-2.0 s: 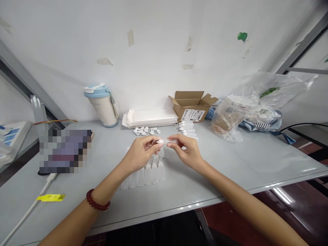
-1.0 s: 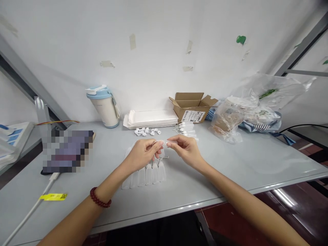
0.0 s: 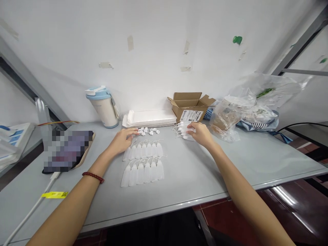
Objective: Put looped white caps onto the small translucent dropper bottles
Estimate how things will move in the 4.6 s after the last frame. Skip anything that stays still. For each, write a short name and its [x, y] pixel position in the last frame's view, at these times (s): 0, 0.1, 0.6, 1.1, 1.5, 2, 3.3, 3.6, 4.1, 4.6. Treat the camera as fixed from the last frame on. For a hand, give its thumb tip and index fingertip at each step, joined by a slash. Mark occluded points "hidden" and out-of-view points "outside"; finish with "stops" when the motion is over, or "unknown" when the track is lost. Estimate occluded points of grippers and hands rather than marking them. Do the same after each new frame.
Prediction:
translucent dropper bottle: [159, 150] [159, 150] [159, 150] [160, 149] [163, 145] [162, 141] [167, 145] stops
white looped cap: hidden hidden [136, 133] [142, 132] [149, 135] [155, 139] [160, 143] stops
left hand: [133, 136]/[140, 135] [134, 137]/[141, 136] [137, 135]/[140, 136] [146, 133]/[142, 131] [152, 136]/[150, 135] [158, 139]/[157, 137] [160, 142]/[157, 152] [161, 144]/[163, 144] [160, 139]/[157, 152] [162, 146]/[161, 146]
right hand: [188, 131]/[187, 129] [188, 132]/[186, 129] [185, 130]/[183, 129] [162, 153]/[158, 151] [163, 149]/[161, 149] [166, 148]/[163, 151] [166, 141]/[169, 143] [166, 139]/[170, 142] [164, 145]/[165, 141] [166, 141]/[164, 146]

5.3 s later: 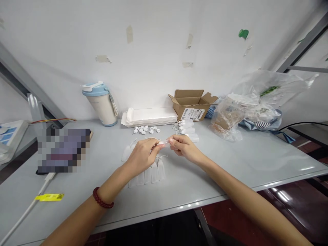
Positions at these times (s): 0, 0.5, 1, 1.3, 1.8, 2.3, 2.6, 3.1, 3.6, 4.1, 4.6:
translucent dropper bottle: [168, 143] [179, 131] [192, 130] [193, 131] [195, 130] hidden hidden hidden hidden hidden hidden
translucent dropper bottle: [161, 171] [161, 171] [161, 171] [161, 171] [161, 171] [161, 171] [162, 171] [168, 168] [166, 147] stops
white looped cap: [161, 143] [172, 131] [185, 131] [185, 132] [187, 131] hidden hidden hidden hidden hidden hidden
white looped cap: hidden hidden hidden hidden [137, 129] [135, 132] [137, 129] [150, 136] [157, 143] [160, 145] [160, 146]
left hand: [162, 145]/[159, 153] [153, 136]/[154, 131] [128, 132]/[131, 131] [134, 132]/[138, 131] [134, 132]/[139, 133] [134, 135]/[136, 135] [138, 131]/[138, 129] [152, 138]/[153, 135] [160, 139]/[159, 143] [165, 143]/[162, 146] [162, 143]/[160, 146]
right hand: [168, 139]/[172, 147] [178, 129]/[177, 132] [193, 132]/[190, 130] [194, 134]/[191, 132] [196, 134]/[193, 131] [176, 145]/[177, 148] [161, 166]/[176, 172] [166, 169]/[179, 169] [164, 149]/[171, 148] stops

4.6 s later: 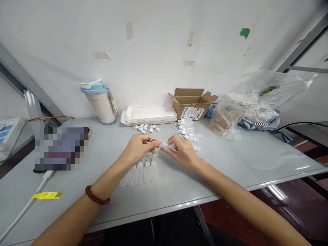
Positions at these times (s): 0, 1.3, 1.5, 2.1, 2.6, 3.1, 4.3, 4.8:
translucent dropper bottle: [167, 146] [167, 146] [168, 144] [169, 144] [168, 140] [168, 140] [189, 126] [190, 128]
white looped cap: [160, 144] [160, 143] [161, 142] [162, 143] [160, 140] [160, 141] [183, 126] [183, 128]
left hand: [163, 141]/[160, 145] [162, 140]/[154, 152] [163, 143]/[162, 147] [164, 143]/[163, 147] [163, 138]/[161, 144] [165, 140]/[159, 149] [144, 132]/[147, 132] [140, 132]/[143, 132]
right hand: [163, 148]/[169, 146] [163, 148]/[169, 145] [163, 147]/[170, 145] [163, 146]/[169, 146] [165, 141]/[165, 140] [168, 140]/[165, 141] [192, 127]/[190, 127] [191, 130]/[189, 128]

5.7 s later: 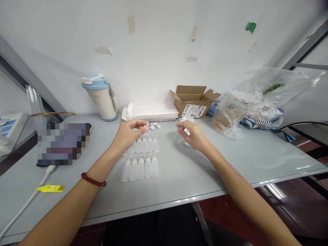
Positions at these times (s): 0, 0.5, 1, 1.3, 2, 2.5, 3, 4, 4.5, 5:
translucent dropper bottle: [155, 144] [156, 145] [157, 143] [161, 141] [163, 140] [164, 141] [165, 140] [166, 140] [167, 140] [164, 134]
white looped cap: [147, 126] [153, 133] [151, 132] [152, 133] [155, 132] [157, 136] [158, 135] [159, 137] [160, 138] [156, 134]
left hand: [150, 128]/[147, 125] [157, 137]/[156, 132] [156, 134]/[154, 131] [157, 131]/[152, 131] [158, 131]/[157, 134] [160, 136]/[159, 139] [161, 135]/[159, 134] [161, 134]/[159, 141] [163, 139]/[163, 136] [158, 130]/[157, 135]
right hand: [179, 130]/[175, 128] [162, 151]/[155, 149] [158, 150]/[154, 149] [161, 145]/[157, 142] [163, 146]/[163, 146] [165, 144]/[165, 145] [167, 137]/[170, 138] [167, 135]/[170, 138] [169, 134]/[172, 137] [167, 136]/[167, 132]

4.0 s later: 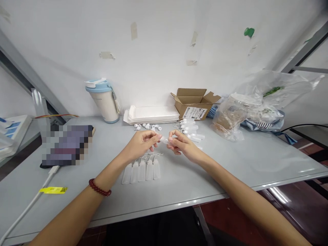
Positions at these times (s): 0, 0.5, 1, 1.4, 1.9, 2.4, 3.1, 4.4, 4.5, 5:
translucent dropper bottle: [168, 141] [168, 142] [166, 135] [166, 137] [167, 138] [167, 138] [183, 124] [190, 129] [190, 127] hidden
white looped cap: [161, 139] [161, 140] [157, 135] [157, 137] [158, 138] [159, 138] [175, 122] [184, 128] [184, 127] hidden
white looped cap: hidden hidden hidden hidden hidden hidden hidden [140, 127] [139, 126] [147, 133]
left hand: [163, 136]/[161, 143] [164, 141]/[164, 138] [159, 132]/[159, 137] [160, 132]/[157, 143] [161, 139]/[161, 139] [162, 134]/[160, 145] [151, 131]/[153, 134] [139, 130]/[141, 129] [138, 128]/[139, 127] [150, 132]/[151, 130]
right hand: [168, 137]/[171, 140] [170, 136]/[173, 139] [168, 138]/[168, 134] [169, 138]/[168, 135] [170, 135]/[171, 140] [169, 136]/[167, 138] [184, 125]/[183, 130] [194, 128]/[200, 131] [193, 124]/[197, 129] [160, 174]/[155, 175]

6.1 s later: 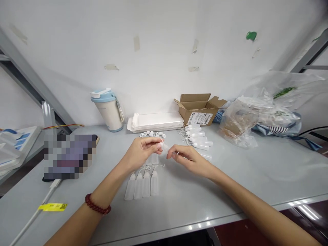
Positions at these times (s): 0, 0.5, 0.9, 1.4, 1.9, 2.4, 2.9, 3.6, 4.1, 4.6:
translucent dropper bottle: [168, 150] [171, 153] [171, 150] [174, 151] [175, 152] [173, 149] [172, 148] [174, 148] [175, 149] [193, 135]
white looped cap: [161, 144] [164, 148] [163, 147] [166, 149] [168, 150] [164, 148] [164, 147] [168, 148] [168, 149] [187, 134]
left hand: [164, 145]/[165, 142] [165, 146]/[164, 148] [165, 148]/[165, 146] [168, 151]/[168, 149] [170, 151]/[170, 155] [168, 146]/[161, 156] [168, 147]/[167, 151] [172, 148]/[168, 158] [170, 150]/[164, 163] [157, 138]/[161, 138]
right hand: [173, 156]/[168, 161] [173, 148]/[172, 155] [173, 146]/[175, 149] [174, 144]/[178, 149] [175, 143]/[178, 149] [170, 151]/[173, 147] [173, 147]/[171, 151] [176, 143]/[174, 150] [175, 141]/[183, 153] [193, 132]/[188, 135]

